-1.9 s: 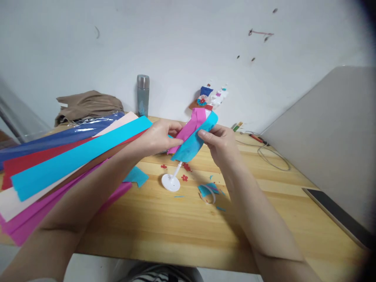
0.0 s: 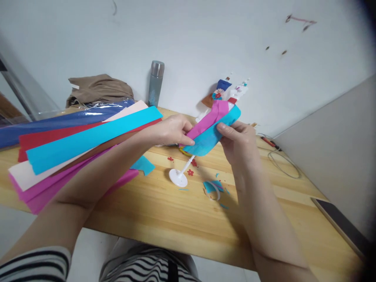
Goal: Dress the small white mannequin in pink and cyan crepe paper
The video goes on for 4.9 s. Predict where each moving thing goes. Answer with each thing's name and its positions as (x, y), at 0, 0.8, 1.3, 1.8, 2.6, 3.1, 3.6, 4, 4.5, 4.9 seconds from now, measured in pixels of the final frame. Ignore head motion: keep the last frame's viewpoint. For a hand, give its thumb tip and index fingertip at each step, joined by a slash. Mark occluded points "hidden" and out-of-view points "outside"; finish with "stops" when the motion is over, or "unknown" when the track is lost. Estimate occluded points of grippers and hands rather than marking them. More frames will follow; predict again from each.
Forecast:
small white mannequin draped in pink and cyan crepe paper: (209, 130) (208, 131) (205, 134) (206, 134) (245, 155) (233, 155) (236, 153) (218, 146) (203, 137) (203, 137)
left hand: (191, 145)/(191, 145) (190, 142)/(187, 141) (202, 126)/(200, 130) (201, 123)/(196, 132) (224, 152)/(220, 154) (221, 157)/(217, 158) (223, 160)/(217, 155) (209, 144)/(209, 147) (198, 136)/(203, 136) (198, 124)/(211, 115)
right hand: (213, 123)/(215, 126) (214, 123)/(216, 125) (213, 126)/(212, 127) (215, 129)/(213, 129) (255, 151)/(235, 147) (242, 160)/(228, 147) (246, 150)/(224, 144) (223, 145)/(220, 141) (210, 134)/(209, 127) (210, 135)/(209, 129)

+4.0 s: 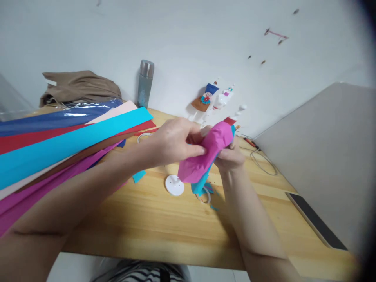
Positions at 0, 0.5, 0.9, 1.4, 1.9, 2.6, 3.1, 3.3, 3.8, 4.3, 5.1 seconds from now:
small white mannequin draped in pink and cyan crepe paper: (209, 152) (194, 143) (194, 143) (193, 142) (193, 142) (193, 140) (192, 140) (192, 140) (193, 141) (193, 142) (195, 143)
left hand: (201, 151)/(200, 153) (189, 142)/(195, 142) (190, 130)/(202, 121) (207, 133)/(207, 118) (198, 131)/(206, 121) (199, 132)/(202, 127) (198, 132)/(205, 123) (198, 132)/(206, 124) (199, 133)/(206, 123) (199, 133)/(208, 122) (210, 144)/(207, 127)
right hand: (214, 152)/(211, 147) (201, 141)/(200, 133) (201, 141)/(200, 134) (201, 142)/(213, 154) (212, 153)/(215, 161) (219, 151)/(204, 155) (198, 147)/(198, 151) (199, 147)/(200, 152) (200, 147)/(204, 155) (199, 149)/(208, 157) (204, 146)/(208, 155)

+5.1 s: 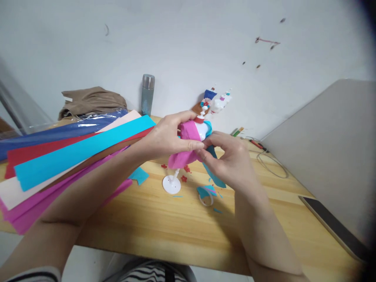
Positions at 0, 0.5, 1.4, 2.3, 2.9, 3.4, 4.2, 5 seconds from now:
left hand: (202, 145)/(200, 131) (194, 143)/(199, 131) (201, 142)/(204, 133) (199, 143)/(204, 133) (208, 142)/(207, 129) (209, 144)/(208, 127) (205, 134)/(199, 138) (208, 134)/(201, 138)
right hand: (199, 148)/(203, 156) (202, 151)/(210, 164) (198, 152)/(198, 165) (194, 157)/(196, 173) (187, 166)/(186, 168) (184, 165)/(182, 165) (184, 169)/(179, 167) (182, 169)/(179, 169)

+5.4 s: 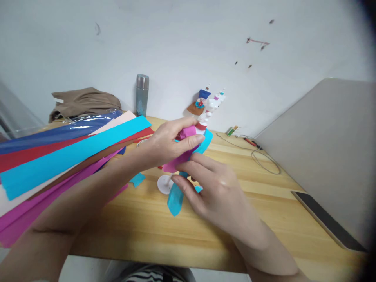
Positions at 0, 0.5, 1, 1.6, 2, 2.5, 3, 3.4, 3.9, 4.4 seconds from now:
small white mannequin draped in pink and cyan crepe paper: (189, 148) (189, 148) (188, 148) (184, 147) (185, 146) (195, 139) (190, 138) (188, 141) (187, 141) (196, 142)
left hand: (203, 136)/(202, 135) (204, 135)/(197, 143) (199, 149)/(201, 130) (197, 142)/(195, 131) (195, 143)/(194, 131) (193, 127)/(181, 129) (186, 139)/(180, 145) (188, 140)/(175, 147) (189, 141)/(190, 137) (191, 146)/(189, 143)
right hand: (176, 173)/(175, 175) (175, 167)/(177, 172) (169, 172)/(166, 163) (187, 154)/(186, 142) (178, 152)/(182, 145) (196, 139)/(199, 135) (192, 139)/(196, 139) (185, 139)/(191, 142) (184, 142)/(186, 139) (201, 143)/(196, 139)

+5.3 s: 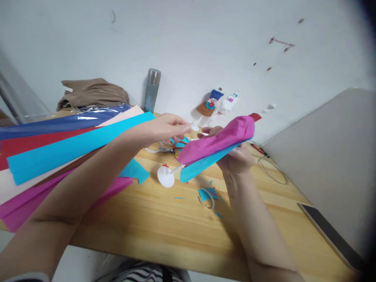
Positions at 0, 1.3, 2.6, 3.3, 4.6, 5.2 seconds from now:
small white mannequin draped in pink and cyan crepe paper: (219, 145) (211, 142) (210, 142) (204, 141) stops
right hand: (226, 148)/(219, 136) (216, 144)/(210, 139) (217, 142)/(210, 136) (211, 142)/(206, 137) (205, 141)/(203, 137) (204, 142)/(205, 141)

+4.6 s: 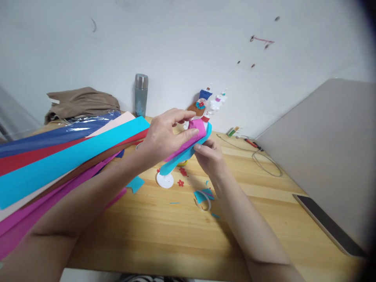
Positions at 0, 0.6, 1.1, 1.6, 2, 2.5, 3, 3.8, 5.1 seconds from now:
left hand: (198, 130)/(200, 122) (198, 127)/(198, 130) (185, 118)/(186, 120) (187, 147)/(183, 146) (184, 144)/(181, 145) (189, 145)/(183, 145) (194, 138)/(185, 143) (184, 150)/(179, 151) (189, 146)/(180, 144)

